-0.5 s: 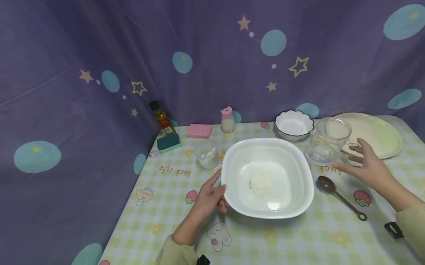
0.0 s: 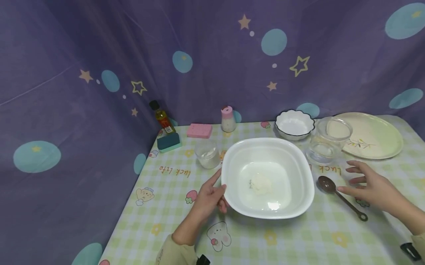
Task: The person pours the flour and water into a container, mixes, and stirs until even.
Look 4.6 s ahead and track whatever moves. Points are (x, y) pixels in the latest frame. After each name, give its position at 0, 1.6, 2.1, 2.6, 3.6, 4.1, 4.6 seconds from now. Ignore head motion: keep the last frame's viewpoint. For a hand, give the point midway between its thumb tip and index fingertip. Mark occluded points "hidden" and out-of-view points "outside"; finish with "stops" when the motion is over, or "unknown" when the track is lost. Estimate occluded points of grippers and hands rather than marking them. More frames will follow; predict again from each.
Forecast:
brown long-handled spoon: (339, 195) (338, 188) (356, 174) (354, 154) (287, 160) (276, 173) (272, 169)
right hand: (338, 174) (346, 197) (358, 170) (361, 149) (288, 159) (274, 172) (270, 168)

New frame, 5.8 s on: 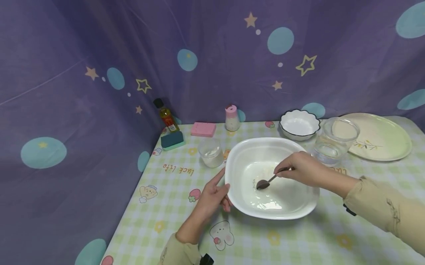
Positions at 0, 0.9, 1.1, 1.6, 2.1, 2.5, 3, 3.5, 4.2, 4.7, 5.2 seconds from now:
brown long-handled spoon: (272, 178) (289, 172) (287, 177) (270, 176) (279, 164) (293, 177) (275, 176) (285, 167) (273, 176) (271, 160) (285, 173)
right hand: (272, 176) (287, 172) (285, 176) (268, 175) (278, 164) (290, 177) (275, 175) (284, 168) (270, 175) (270, 161) (284, 175)

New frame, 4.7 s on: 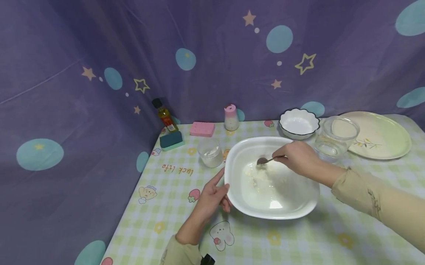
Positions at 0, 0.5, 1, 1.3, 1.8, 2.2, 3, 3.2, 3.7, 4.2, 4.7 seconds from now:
brown long-handled spoon: (271, 160) (285, 173) (277, 189) (266, 179) (282, 166) (292, 179) (262, 171) (266, 164) (283, 168) (277, 181) (279, 175)
right hand: (269, 161) (284, 174) (276, 189) (266, 178) (282, 168) (291, 179) (262, 171) (266, 165) (283, 169) (276, 181) (280, 176)

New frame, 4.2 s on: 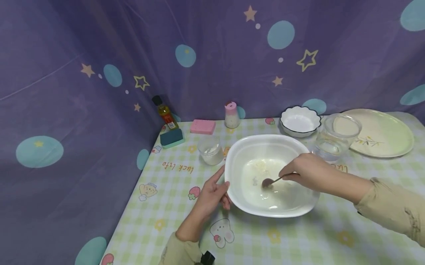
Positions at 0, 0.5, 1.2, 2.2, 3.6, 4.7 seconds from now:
brown long-handled spoon: (278, 179) (279, 173) (270, 188) (294, 177) (293, 173) (276, 160)
right hand: (277, 180) (280, 174) (270, 187) (292, 178) (290, 175) (276, 160)

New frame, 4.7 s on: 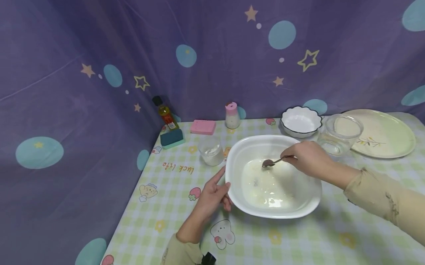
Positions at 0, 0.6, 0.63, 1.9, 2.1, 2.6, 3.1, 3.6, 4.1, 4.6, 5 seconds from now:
brown long-handled spoon: (278, 160) (294, 165) (295, 166) (294, 169) (295, 177) (273, 179) (277, 162) (290, 168) (275, 174) (285, 158) (300, 169)
right hand: (277, 161) (293, 165) (293, 166) (293, 168) (294, 175) (275, 176) (279, 158) (294, 163) (281, 169) (288, 157) (302, 165)

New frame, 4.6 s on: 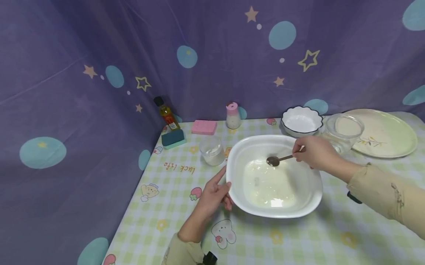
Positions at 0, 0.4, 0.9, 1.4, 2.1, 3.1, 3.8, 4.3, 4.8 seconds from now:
brown long-handled spoon: (286, 158) (301, 169) (279, 181) (281, 159) (276, 185) (295, 178) (269, 173) (289, 164) (287, 185)
right hand: (289, 157) (302, 165) (284, 173) (286, 157) (282, 178) (299, 172) (276, 170) (294, 162) (293, 179)

